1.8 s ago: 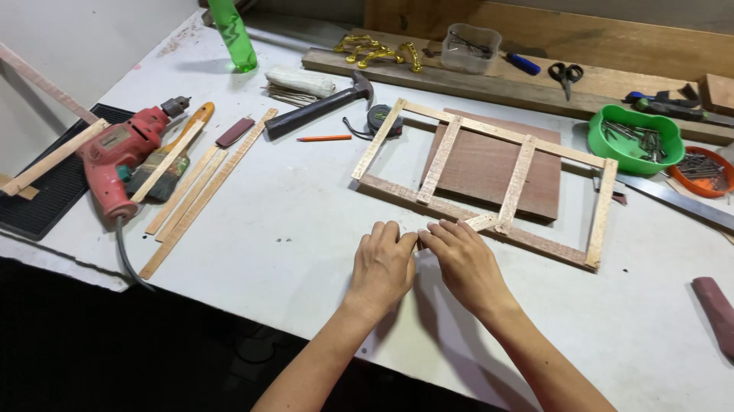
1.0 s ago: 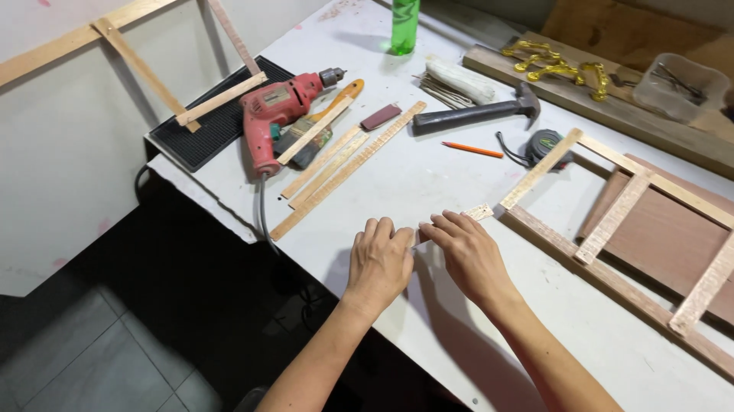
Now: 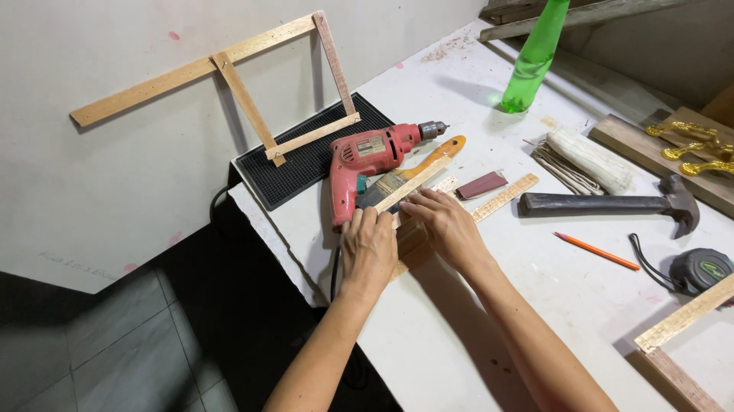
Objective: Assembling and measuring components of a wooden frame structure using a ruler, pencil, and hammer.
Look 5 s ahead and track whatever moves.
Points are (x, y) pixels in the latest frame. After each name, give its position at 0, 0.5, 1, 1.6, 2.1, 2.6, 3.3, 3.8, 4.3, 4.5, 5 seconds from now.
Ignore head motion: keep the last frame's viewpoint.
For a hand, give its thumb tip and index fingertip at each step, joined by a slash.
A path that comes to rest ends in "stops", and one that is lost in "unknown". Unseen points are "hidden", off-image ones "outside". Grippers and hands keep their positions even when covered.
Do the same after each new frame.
short pale wooden strip: (422, 203) (420, 202) (421, 202) (406, 209) stops
ladder-shaped wooden frame with four crossbars: (702, 360) (702, 360) (702, 360) (702, 360) (702, 360) (702, 360) (702, 360) (702, 360) outside outside outside
left hand: (393, 229)/(388, 226) (391, 226)/(386, 219) (410, 232)/(403, 223) (526, 279)/(521, 270) (582, 253)/(594, 248) (569, 240)/(578, 239) (646, 394)/(651, 401) outside outside (705, 406)/outside (719, 401)/outside
right hand: (421, 219)/(406, 203) (424, 214)/(403, 195) (424, 233)/(416, 209) (542, 294)/(538, 266) (610, 276)/(611, 254) (609, 267)/(597, 253) outside outside outside outside outside

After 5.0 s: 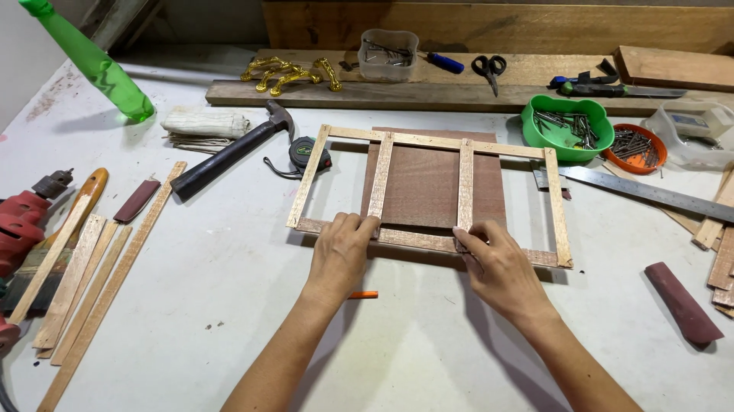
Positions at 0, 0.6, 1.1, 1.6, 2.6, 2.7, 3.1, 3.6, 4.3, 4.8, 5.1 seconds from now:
ladder-shaped wooden frame with four crossbars: (424, 192) (426, 176) (429, 170) (428, 169) (428, 183) stops
steel ruler: (656, 196) (656, 196) (656, 196) (656, 196) (656, 196) (656, 196) (656, 196) (656, 196) (686, 189) (685, 178) (627, 170)
reddish-brown plywood board: (434, 180) (434, 180) (434, 180) (431, 181) (432, 197) (429, 197) stops
left hand: (354, 235)/(372, 222) (360, 223)/(374, 217) (368, 221)/(378, 210) (379, 243)/(374, 181) (373, 250)/(371, 208) (374, 257)/(370, 202) (453, 233)/(456, 203) (598, 201)/(608, 193) (634, 192)/(648, 184) (664, 183)/(666, 178) (586, 177)/(593, 165)
right hand: (465, 259)/(456, 235) (473, 239)/(461, 216) (473, 234)/(466, 211) (460, 254)/(483, 197) (467, 269)/(486, 229) (465, 270)/(483, 229) (484, 238)/(487, 212) (632, 216)/(635, 188) (683, 204)/(673, 176) (689, 197)/(695, 172) (627, 190)/(634, 157)

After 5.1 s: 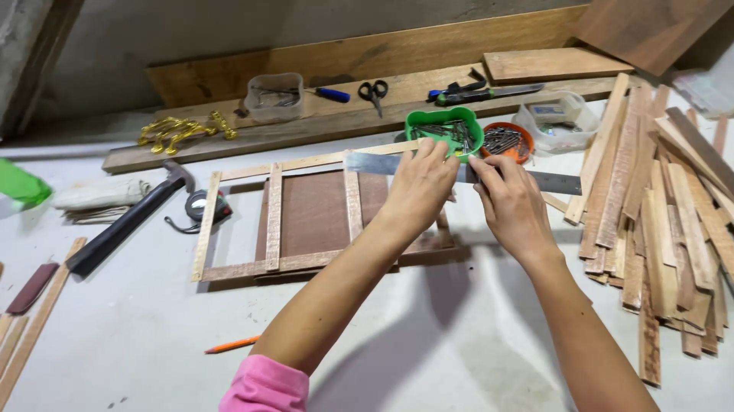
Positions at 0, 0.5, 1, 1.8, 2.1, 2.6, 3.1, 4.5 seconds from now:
steel ruler: (461, 173) (275, 238) (212, 281) (188, 291) (178, 295) (211, 284) (195, 286) (156, 287)
left hand: (446, 182)/(449, 171) (244, 252)/(277, 223) (202, 283)/(221, 258) (203, 295)/(216, 281) (197, 301)/(210, 285) (229, 288)/(241, 277) (227, 291)/(231, 271) (180, 300)/(190, 278)
right hand: (477, 187)/(473, 159) (347, 241)/(310, 219) (279, 278)/(242, 257) (276, 296)/(243, 276) (287, 295)/(251, 282) (275, 295)/(263, 275) (262, 294)/(250, 275) (274, 292)/(249, 278)

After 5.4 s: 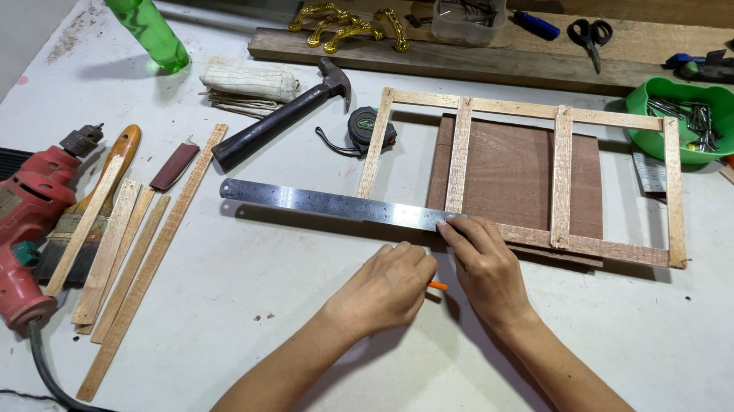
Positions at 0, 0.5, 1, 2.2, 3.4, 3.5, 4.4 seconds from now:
orange pencil: (407, 280) (392, 222) (389, 218) (414, 208) (421, 182) (422, 182) (405, 250)
left hand: (416, 282)/(418, 280) (400, 237)/(410, 205) (396, 227)/(410, 207) (443, 209)/(433, 207) (438, 205)/(429, 198) (439, 206)/(430, 199) (407, 235)/(413, 210)
right hand: (454, 243)/(442, 223) (452, 243)/(445, 222) (453, 244)/(451, 229) (455, 246)/(451, 229) (456, 245)/(453, 228) (455, 245)/(453, 228) (437, 237)/(445, 215)

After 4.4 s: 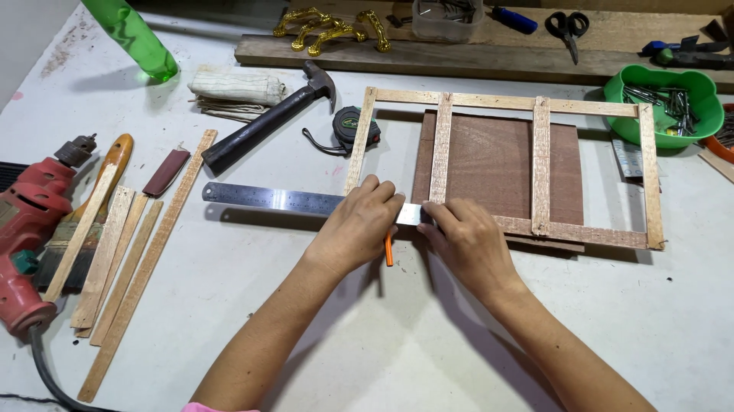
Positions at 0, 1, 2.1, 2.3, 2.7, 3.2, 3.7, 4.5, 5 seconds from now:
orange pencil: (389, 243) (479, 247) outside outside outside outside (637, 200) (316, 176) (297, 174)
steel ruler: (330, 206) (408, 191) outside outside outside outside outside stops
left hand: (392, 229)/(397, 204) (491, 216)/(509, 204) outside outside outside outside (622, 176)/(632, 178) (311, 181)/(310, 177) (240, 172)/(247, 171)
right hand: (423, 230)/(429, 208) (520, 233)/(525, 195) outside outside outside outside (658, 226)/(666, 185) (344, 189)/(319, 172) (278, 180)/(258, 164)

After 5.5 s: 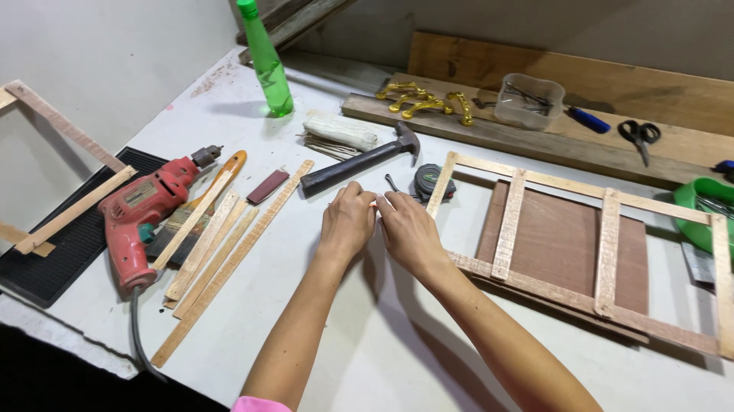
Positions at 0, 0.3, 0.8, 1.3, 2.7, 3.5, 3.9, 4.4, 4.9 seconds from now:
left hand: (371, 205)/(375, 198) (469, 224)/(471, 217) (643, 290)/(631, 286) outside outside outside outside outside outside
right hand: (387, 220)/(380, 198) (480, 250)/(481, 222) (659, 315)/(666, 288) outside outside outside outside outside outside

